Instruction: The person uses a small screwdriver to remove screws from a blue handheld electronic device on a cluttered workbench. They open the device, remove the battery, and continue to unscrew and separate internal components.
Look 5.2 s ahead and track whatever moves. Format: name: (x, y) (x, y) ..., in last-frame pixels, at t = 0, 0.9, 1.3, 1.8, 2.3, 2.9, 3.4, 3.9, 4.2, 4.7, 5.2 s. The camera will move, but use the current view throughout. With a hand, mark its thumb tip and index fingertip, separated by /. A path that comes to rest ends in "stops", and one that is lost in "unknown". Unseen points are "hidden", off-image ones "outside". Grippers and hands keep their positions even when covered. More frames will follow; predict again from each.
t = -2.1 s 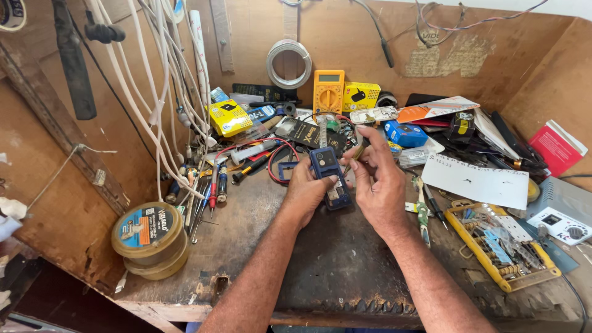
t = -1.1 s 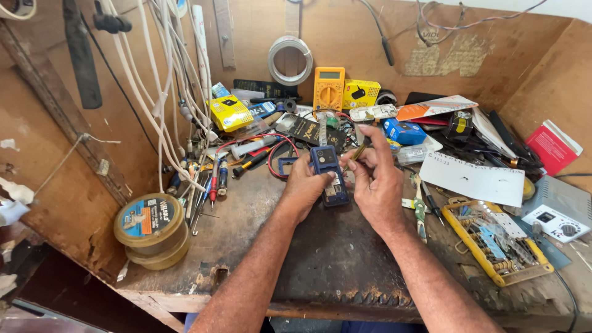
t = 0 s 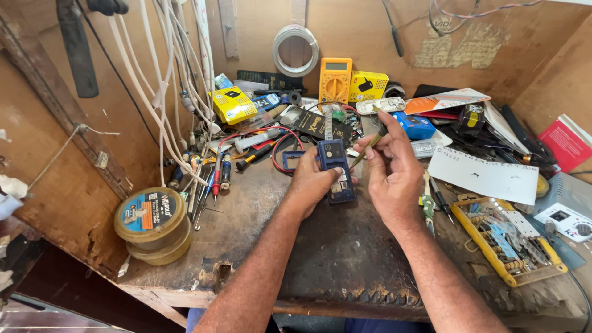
blue keypad mobile phone: (337, 171) (336, 172) (335, 171) (335, 171) (336, 170) (336, 172) (337, 164) (360, 154) (347, 148) (339, 171) (343, 178)
small brass screwdriver with black cap: (369, 147) (368, 142) (369, 141) (372, 145) (375, 144) (385, 139) (394, 142) (406, 148) (404, 148) (401, 138) (393, 125)
left hand: (339, 172)/(338, 150) (339, 171)/(338, 152) (339, 171)/(336, 151) (339, 171)/(336, 151) (339, 171)/(338, 152) (340, 170)/(337, 151) (342, 163)/(338, 143) (357, 160)/(360, 146) (350, 154)/(345, 141) (344, 163)/(335, 140) (344, 162)/(342, 145)
right hand: (368, 150)/(382, 116) (362, 148)/(376, 118) (362, 145)/(379, 115) (360, 148)/(376, 121) (371, 147)/(388, 115) (377, 146)/(400, 112) (389, 148)/(413, 115) (398, 151)/(423, 127) (396, 151)/(418, 124) (394, 140)/(431, 110) (383, 127)/(419, 98)

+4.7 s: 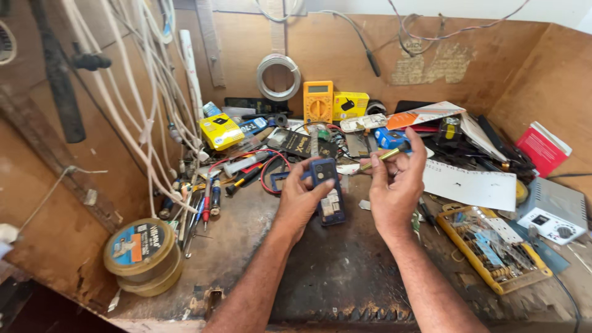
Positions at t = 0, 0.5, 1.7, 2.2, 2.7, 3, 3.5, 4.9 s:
blue keypad mobile phone: (327, 191) (331, 197) (333, 200) (335, 202) (335, 202) (337, 204) (336, 203) (311, 173)
small brass screwdriver with black cap: (383, 156) (373, 145) (360, 151) (339, 144) (333, 151) (331, 151) (346, 153) (345, 175)
left hand: (332, 183)/(322, 160) (331, 181)/(328, 165) (334, 185)/(334, 170) (336, 185)/(332, 169) (335, 186)/(330, 169) (334, 187)/(330, 169) (337, 187)/(333, 170) (318, 182)/(305, 159)
right hand: (377, 158)/(408, 129) (364, 147)/(394, 120) (356, 156)/(370, 127) (332, 149)/(350, 118) (328, 156)/(342, 126) (325, 157)/(336, 125) (343, 156)/(358, 127) (339, 179)/(358, 145)

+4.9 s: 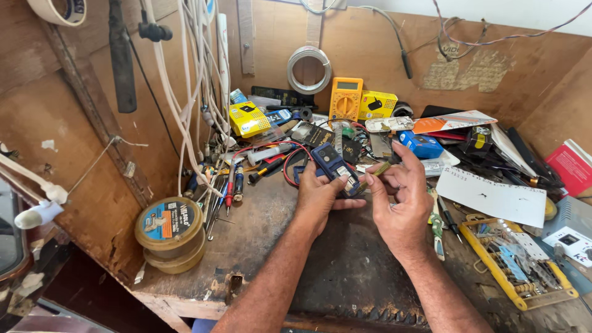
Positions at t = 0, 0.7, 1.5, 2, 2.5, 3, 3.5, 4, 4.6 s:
small brass screwdriver with black cap: (377, 173) (374, 173) (367, 172) (369, 171) (370, 172) (364, 172) (367, 174) stops
left hand: (344, 178)/(332, 155) (344, 175)/(336, 158) (345, 177)/(336, 167) stops
right hand: (370, 176)/(395, 144) (367, 177)/(389, 146) (359, 181)/(375, 145) (359, 182)/(378, 144) (359, 178)/(374, 146) (365, 168)/(370, 153) (368, 177)/(371, 149) (366, 179)/(375, 148) (364, 168)/(372, 149)

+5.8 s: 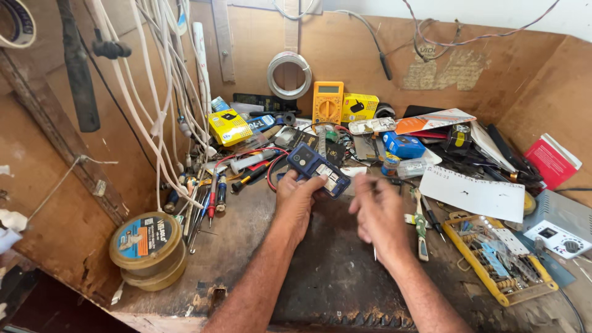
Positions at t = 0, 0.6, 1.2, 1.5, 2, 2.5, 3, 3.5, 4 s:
blue keypad mobile phone: (318, 169) (335, 193) (331, 196) (330, 197) (331, 198) (331, 199) stops
small brass screwdriver with black cap: (375, 213) (379, 220) (381, 193) (388, 168) (376, 161) (370, 162) (371, 160) stops
left hand: (323, 176)/(317, 165) (312, 157)/(334, 181) (332, 176)/(350, 169) (328, 178)/(342, 161) (327, 178)/(343, 161) (328, 178)/(345, 163) (332, 181)/(348, 165) stops
right hand: (360, 181)/(354, 181) (361, 188)/(360, 188) (376, 184)/(377, 164) (389, 171)/(385, 167) (382, 158)/(395, 141) (374, 158)/(389, 141) (360, 157)/(379, 135) (356, 162)/(375, 136) (361, 155)/(375, 134)

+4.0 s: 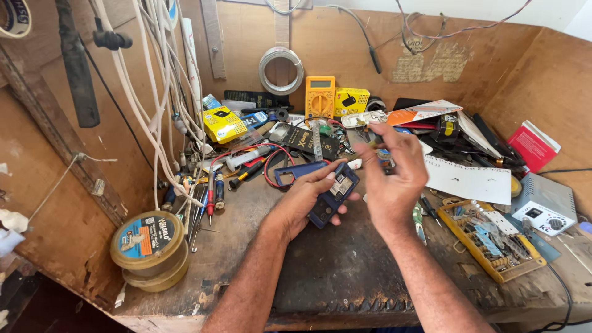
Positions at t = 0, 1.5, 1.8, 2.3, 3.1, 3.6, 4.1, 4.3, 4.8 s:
blue keypad mobile phone: (333, 194) (334, 197) (334, 198) (334, 194) (334, 194) (331, 177) (330, 176) stops
small brass screwdriver with black cap: (368, 148) (376, 151) (377, 152) (394, 157) (388, 160) (377, 175) (388, 185) (386, 185) (378, 183)
right hand: (361, 145)/(375, 124) (383, 150)/(397, 120) (380, 148)/(395, 123) (399, 158)/(424, 141) (387, 159)/(410, 145) (379, 170)/(384, 185) (369, 179)/(371, 177) (366, 179)/(368, 173) (366, 178)/(366, 174)

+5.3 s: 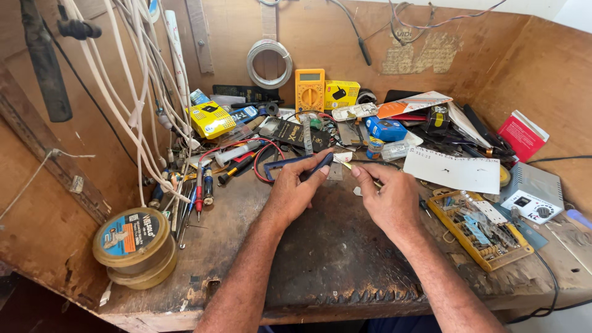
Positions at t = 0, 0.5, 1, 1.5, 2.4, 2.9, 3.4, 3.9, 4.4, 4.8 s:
blue keypad mobile phone: (316, 169) (312, 175) (343, 185) (342, 188) (327, 165) (328, 169) stops
small brass screwdriver with black cap: (362, 174) (374, 183) (365, 191) (377, 184) (375, 172) stops
flat white, yellow and blue packet: (358, 191) (358, 191) (358, 191) (358, 191) (358, 191) (358, 191) (358, 191) (367, 190) (385, 187) (395, 172)
left hand: (329, 171)/(332, 151) (309, 153)/(319, 145) (324, 170)/(324, 156) (354, 181)/(324, 159) (332, 165)/(311, 137) (331, 167)/(312, 139) stops
right hand: (354, 172)/(356, 169) (363, 186)/(368, 181) (349, 190)/(350, 185) (370, 183)/(371, 182) (347, 193)/(346, 174) (344, 192)/(343, 175) (382, 192)/(381, 189) (363, 196)/(373, 186) (372, 182)/(380, 181) (384, 159)/(388, 161)

